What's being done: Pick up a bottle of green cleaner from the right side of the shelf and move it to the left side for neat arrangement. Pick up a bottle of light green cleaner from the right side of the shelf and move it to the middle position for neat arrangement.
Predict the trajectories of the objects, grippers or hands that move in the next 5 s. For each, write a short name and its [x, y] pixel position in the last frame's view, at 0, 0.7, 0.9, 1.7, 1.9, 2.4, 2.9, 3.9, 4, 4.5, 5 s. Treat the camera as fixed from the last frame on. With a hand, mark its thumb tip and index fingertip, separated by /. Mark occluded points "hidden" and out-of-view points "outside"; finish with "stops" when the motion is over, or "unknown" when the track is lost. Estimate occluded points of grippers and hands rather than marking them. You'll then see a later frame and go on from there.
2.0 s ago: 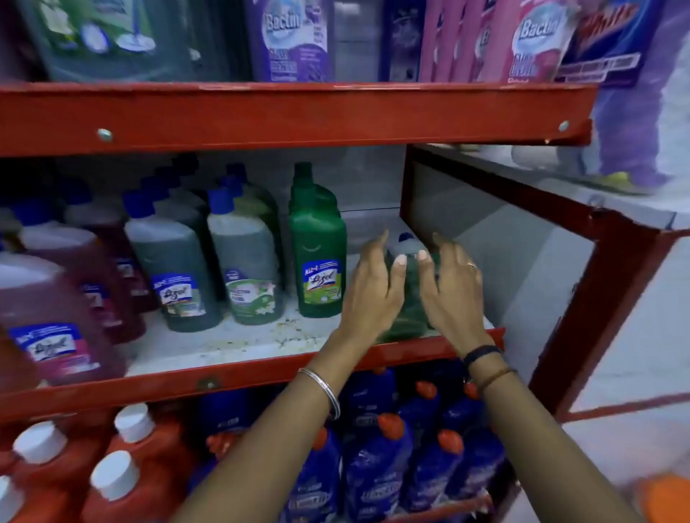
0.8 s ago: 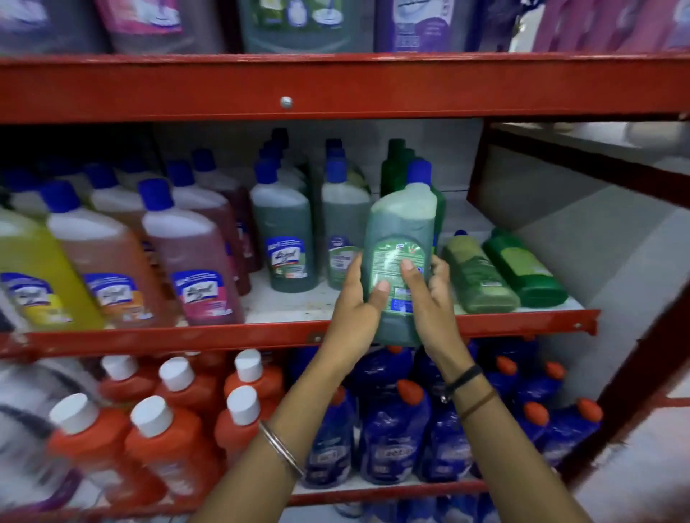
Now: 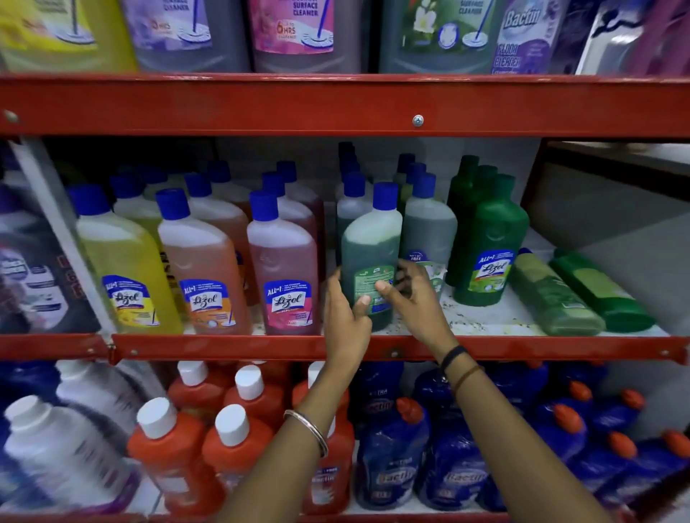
light green Bactin bottle with blue cap: [553, 295] [553, 295] [553, 295] [553, 295] [555, 285] [568, 284] [506, 260] [445, 262] [450, 260] [425, 262] [433, 262]
left hand: [367, 299]/[345, 268] [362, 306]/[346, 272] [361, 312]/[328, 269] [529, 298]/[519, 287] [539, 298]/[521, 296] [586, 281]/[539, 290] [487, 303]/[482, 276] [409, 332]/[424, 304] [411, 337]/[437, 308] [418, 318]/[397, 278] [420, 302]/[417, 275]
right hand: [374, 281]/[387, 262] [373, 273]/[372, 262] [374, 272]/[374, 264] [564, 288]/[577, 293] [578, 291]/[578, 294] [567, 274]/[575, 294] [503, 294]/[507, 270] [421, 287]/[437, 274] [423, 287]/[443, 270] [441, 280]/[439, 253] [459, 276]/[463, 260]

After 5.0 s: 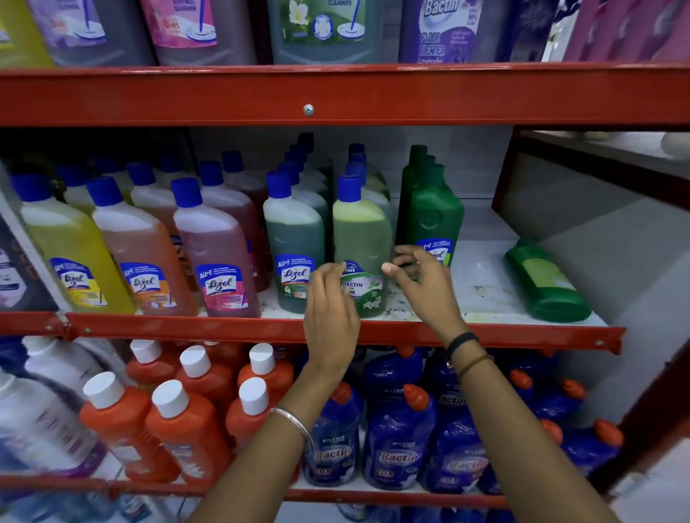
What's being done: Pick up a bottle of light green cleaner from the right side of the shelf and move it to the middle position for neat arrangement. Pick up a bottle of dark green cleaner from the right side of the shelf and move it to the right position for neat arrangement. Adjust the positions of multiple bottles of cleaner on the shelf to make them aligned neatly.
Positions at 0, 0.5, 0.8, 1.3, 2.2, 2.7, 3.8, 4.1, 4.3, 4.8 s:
dark green Lizol bottle with green cap: [546, 281] [543, 282] [538, 281] [485, 245] [447, 249] [438, 253] [447, 257] stops
left hand: [344, 287]/[342, 261] [516, 283]/[493, 279] [531, 286]/[525, 290] [470, 291]/[455, 257] [448, 303]/[435, 294] [427, 301]/[403, 256] [412, 316]/[407, 274] [346, 309]/[330, 266] [348, 312]/[331, 256] [343, 312]/[321, 263]
right hand: [385, 262]/[394, 247] [546, 272]/[570, 278] [530, 271]/[537, 283] [484, 279]/[501, 257] [431, 273]/[449, 250] [452, 280]/[442, 257] [477, 285]/[474, 281] [400, 305]/[397, 265] [384, 295]/[385, 256] [393, 312]/[389, 270]

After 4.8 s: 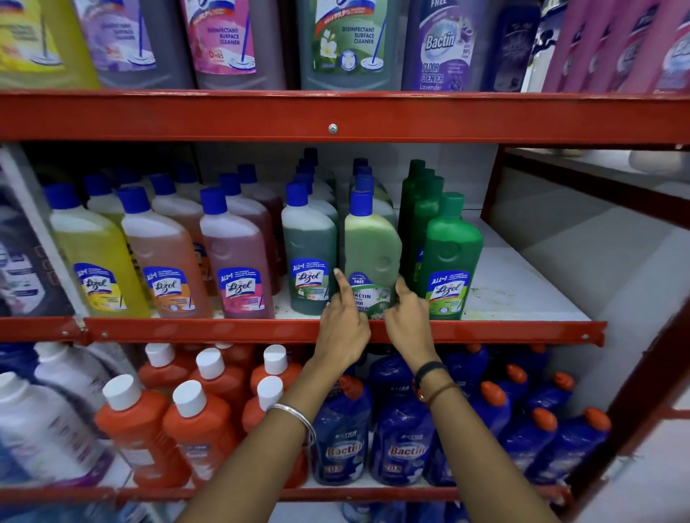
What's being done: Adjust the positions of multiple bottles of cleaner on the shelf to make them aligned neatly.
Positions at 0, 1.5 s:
left hand: [355, 312]/[333, 267] [296, 321]/[272, 267]
right hand: [401, 311]/[396, 272] [324, 310]/[341, 270]

